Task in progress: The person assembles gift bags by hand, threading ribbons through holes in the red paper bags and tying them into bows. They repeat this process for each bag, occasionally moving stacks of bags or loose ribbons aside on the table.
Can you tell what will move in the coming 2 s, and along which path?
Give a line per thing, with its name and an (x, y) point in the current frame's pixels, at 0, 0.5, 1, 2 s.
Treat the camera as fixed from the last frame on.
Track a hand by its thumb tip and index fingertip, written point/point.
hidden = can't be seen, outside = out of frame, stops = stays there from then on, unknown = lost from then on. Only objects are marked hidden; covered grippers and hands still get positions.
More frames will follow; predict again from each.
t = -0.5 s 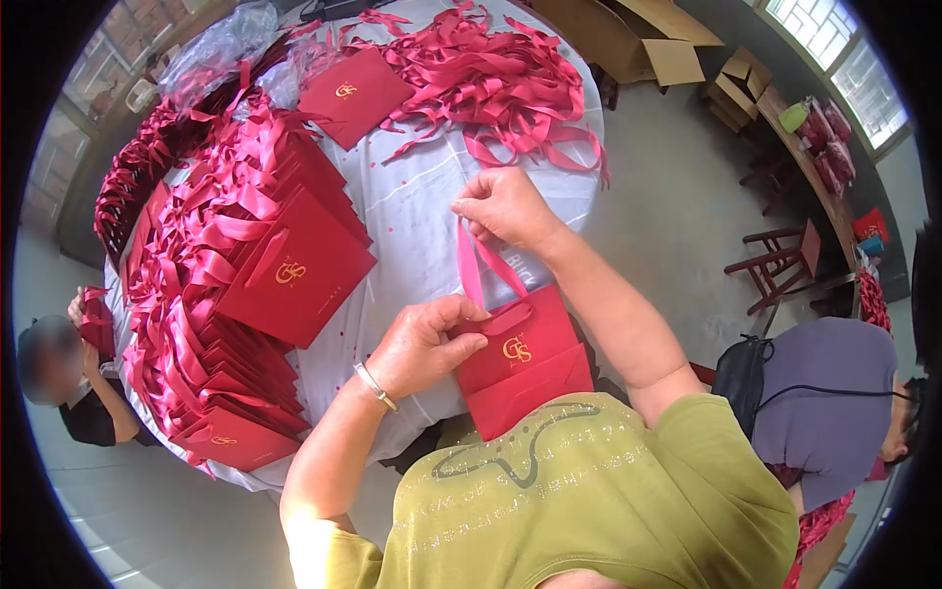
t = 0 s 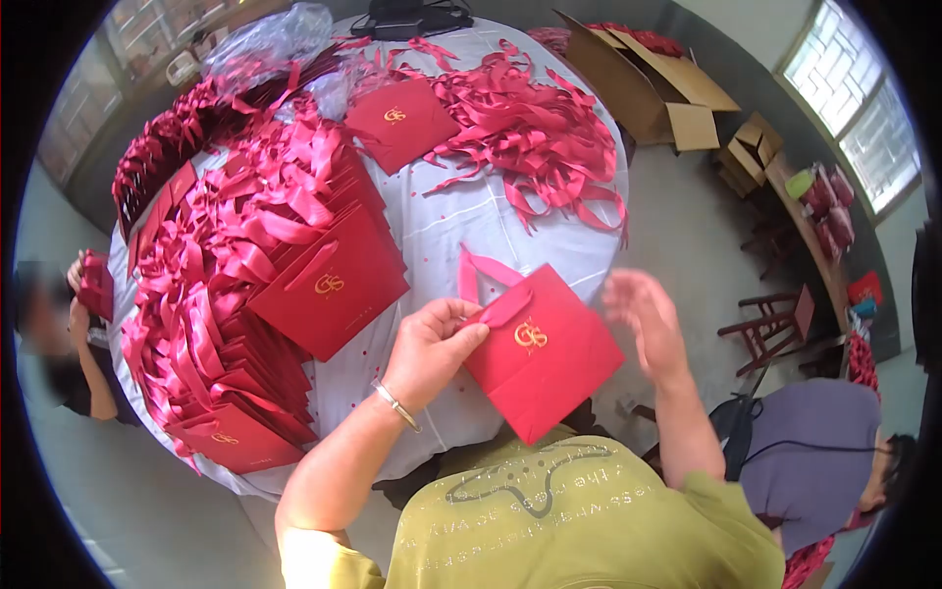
red paper gift bag with ribbon handle: (540, 350) (576, 147) (487, 344) (493, 337)
left hand: (486, 329)/(485, 315) (413, 283)/(418, 260) (458, 330)/(448, 305) (468, 322)/(471, 289)
right hand: (619, 292)/(608, 275) (600, 212)/(589, 178) (497, 390)/(477, 348) (510, 327)/(508, 311)

